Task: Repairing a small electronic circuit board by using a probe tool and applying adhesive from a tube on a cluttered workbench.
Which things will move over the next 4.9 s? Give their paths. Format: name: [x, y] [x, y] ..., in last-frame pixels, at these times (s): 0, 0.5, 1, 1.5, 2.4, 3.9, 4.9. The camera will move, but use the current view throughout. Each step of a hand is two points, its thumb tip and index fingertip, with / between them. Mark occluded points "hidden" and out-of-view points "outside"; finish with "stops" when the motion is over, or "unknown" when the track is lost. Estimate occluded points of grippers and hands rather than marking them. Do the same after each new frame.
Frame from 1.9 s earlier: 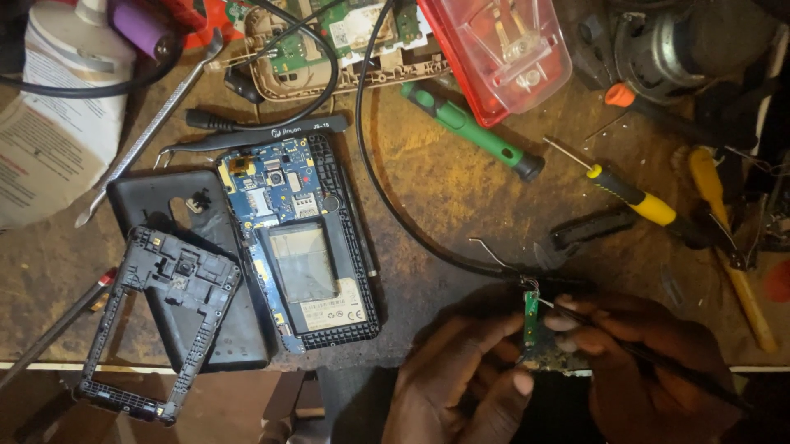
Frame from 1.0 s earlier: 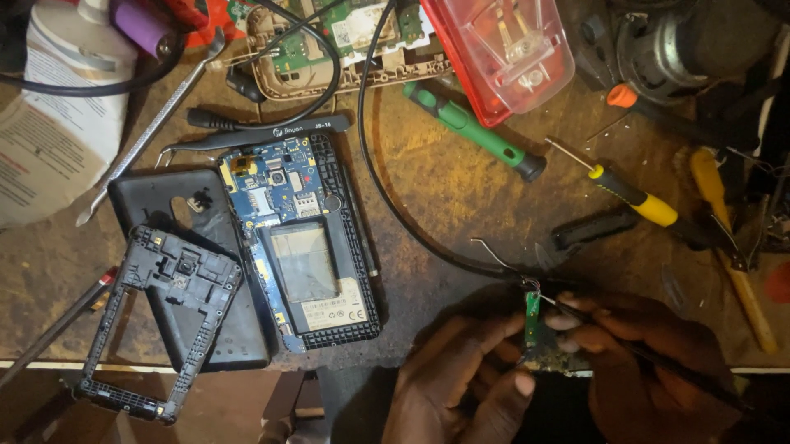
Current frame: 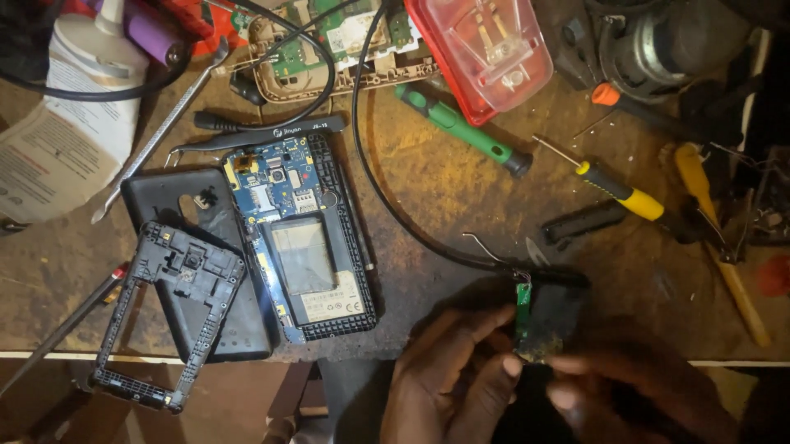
straight black tweezers: [636, 409] [619, 413] [632, 394] hidden hidden [608, 385] hidden
left hand: [519, 352]/[523, 305] [521, 354]/[525, 306] [522, 354]/[525, 307] [521, 359]/[528, 306] [524, 337]/[515, 295] [517, 330]/[522, 314] [510, 326]/[518, 334]
right hand: [557, 390]/[556, 356] [537, 361]/[528, 346] [554, 349]/[547, 337] [560, 294]/[554, 284] [565, 305]/[560, 288] [551, 321]/[537, 306] [630, 281]/[638, 242]

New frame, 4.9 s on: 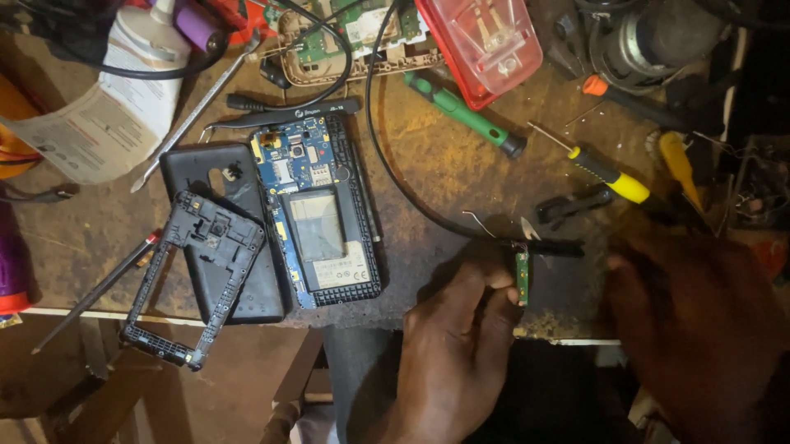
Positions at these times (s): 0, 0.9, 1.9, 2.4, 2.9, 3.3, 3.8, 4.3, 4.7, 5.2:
left hand: [504, 294]/[511, 300] [505, 294]/[513, 293] [527, 301]/[510, 262] [521, 303]/[517, 263] [521, 302]/[519, 259] [517, 300]/[517, 258] stops
right hand: [621, 263]/[629, 227] [537, 301]/[532, 282] [557, 261]/[549, 242] [553, 256]/[548, 245] [551, 258]/[545, 246] [550, 262]/[541, 244] [558, 268]/[538, 247] [547, 278]/[536, 258] [564, 270]/[554, 259] [550, 286]/[539, 261]

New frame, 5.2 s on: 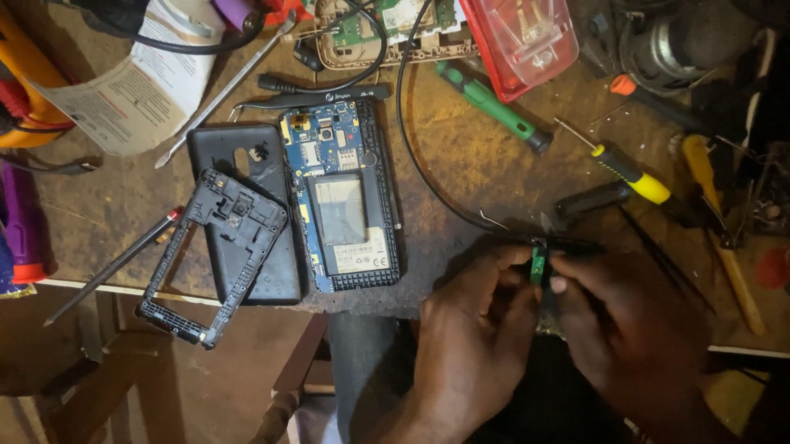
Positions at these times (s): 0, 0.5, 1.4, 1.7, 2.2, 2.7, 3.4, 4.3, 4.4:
flattened white adhesive tube: [152, 79] [152, 79] [152, 79] [152, 79] [152, 79] [152, 79] [152, 79] [60, 174] [70, 201]
left hand: [529, 292]/[536, 255] [525, 290]/[530, 255] [516, 294]/[537, 265] [524, 287]/[530, 262] [519, 288]/[532, 266] [514, 296]/[513, 261] [268, 263]/[265, 233] outside outside
right hand: [563, 282]/[553, 257] [586, 284]/[575, 259] [565, 299]/[555, 282] [566, 298]/[553, 287] [569, 303]/[558, 288] [570, 303]/[560, 291] [568, 294]/[558, 287] [563, 307]/[556, 295] [566, 308]/[557, 295]

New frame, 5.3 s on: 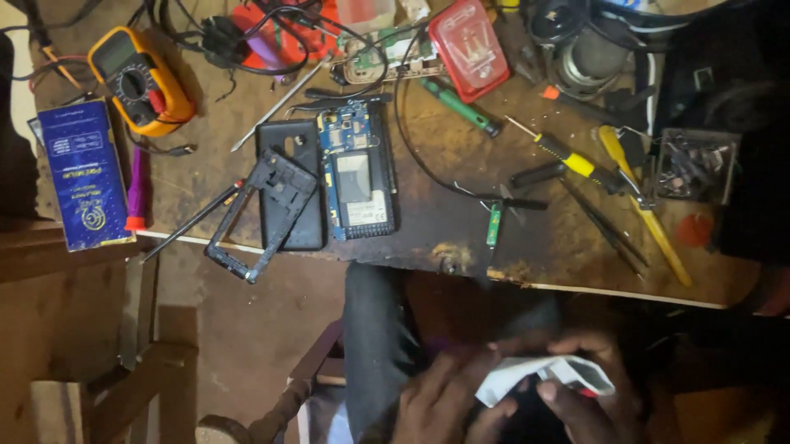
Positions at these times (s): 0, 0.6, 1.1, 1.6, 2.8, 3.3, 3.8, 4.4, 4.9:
flattened white adhesive tube: [549, 370] [534, 342] [559, 375] hidden hidden [715, 330] [600, 281] [588, 282] [579, 276]
small white tube cap with pin: hidden hidden hidden [498, 351] [472, 295] [438, 275] [457, 289] hidden hidden
left hand: [514, 408]/[497, 348] [527, 399]/[501, 348] [517, 419]/[519, 357] [498, 358]/[497, 353] [469, 301]/[476, 294] [428, 273]/[441, 286] [463, 287]/[452, 289] [475, 280]/[474, 279] [475, 275]/[476, 278]
right hand: [548, 387]/[556, 350] [550, 346]/[552, 306] [558, 414]/[533, 335] unknown

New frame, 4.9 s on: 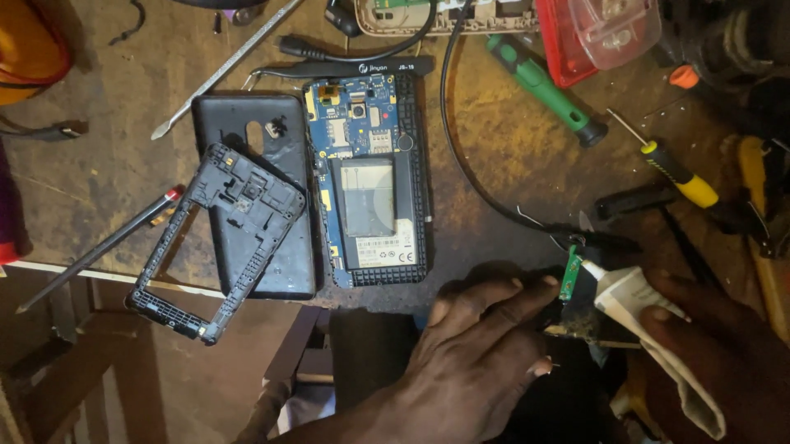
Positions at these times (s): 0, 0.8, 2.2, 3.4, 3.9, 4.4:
flattened white adhesive tube: [660, 335] [661, 336] [666, 340] [719, 318] stops
small white tube cap with pin: hidden hidden hidden [545, 345] [525, 258] [524, 262]
left hand: [552, 361]/[545, 355] [556, 360]/[549, 353] [554, 363]/[545, 355] [549, 360]/[540, 342] [522, 280]/[534, 260] [609, 312]/[580, 287]
right hand: [658, 353]/[652, 317] [664, 348]/[651, 318] [658, 350]/[659, 319] [683, 315]/[679, 282] [686, 307]/[722, 287] [688, 315]/[721, 289]

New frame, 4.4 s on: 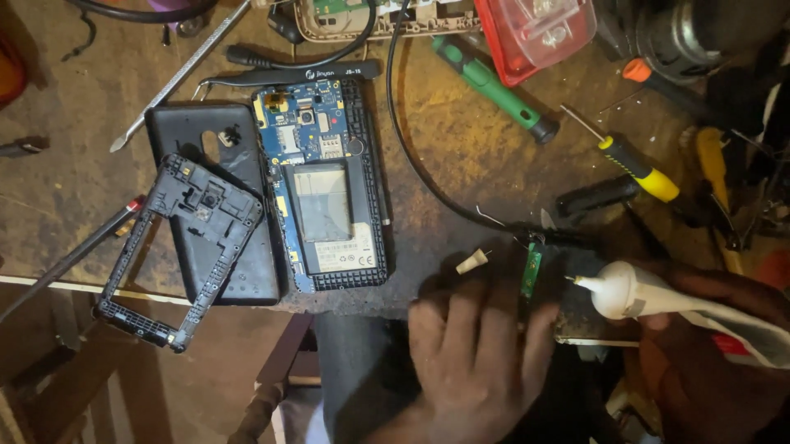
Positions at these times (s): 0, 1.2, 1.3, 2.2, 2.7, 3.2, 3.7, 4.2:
flattened white adhesive tube: [685, 306] [676, 308] [675, 309] [674, 313] [670, 313] [676, 307] [672, 316] [669, 314]
left hand: [558, 309]/[529, 284] [549, 279]/[525, 286] [551, 279]/[525, 285] [549, 281]/[524, 289] stops
right hand: [654, 308]/[688, 281] [650, 305]/[661, 285] [647, 305]/[653, 282] [655, 298]/[650, 268] [648, 314]/[656, 287] [649, 305]/[664, 288] [647, 320]/[653, 281] [641, 311]/[653, 289]

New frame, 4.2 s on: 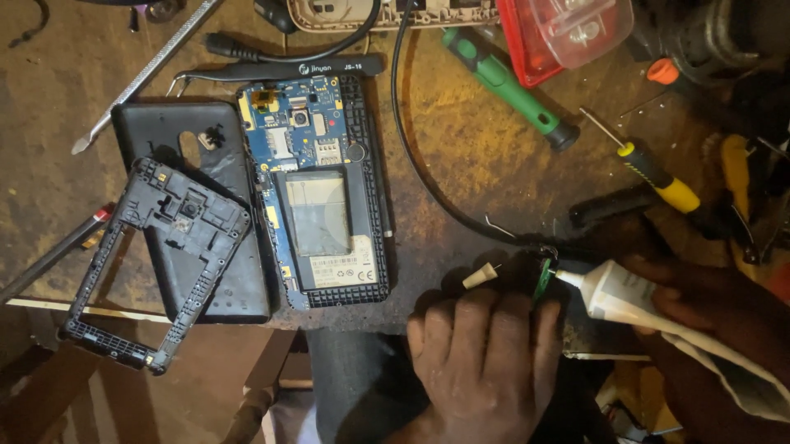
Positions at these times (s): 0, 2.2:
small green circuit board: [543, 280] [507, 247]
left hand: [557, 302]/[526, 300] outside/[491, 413]

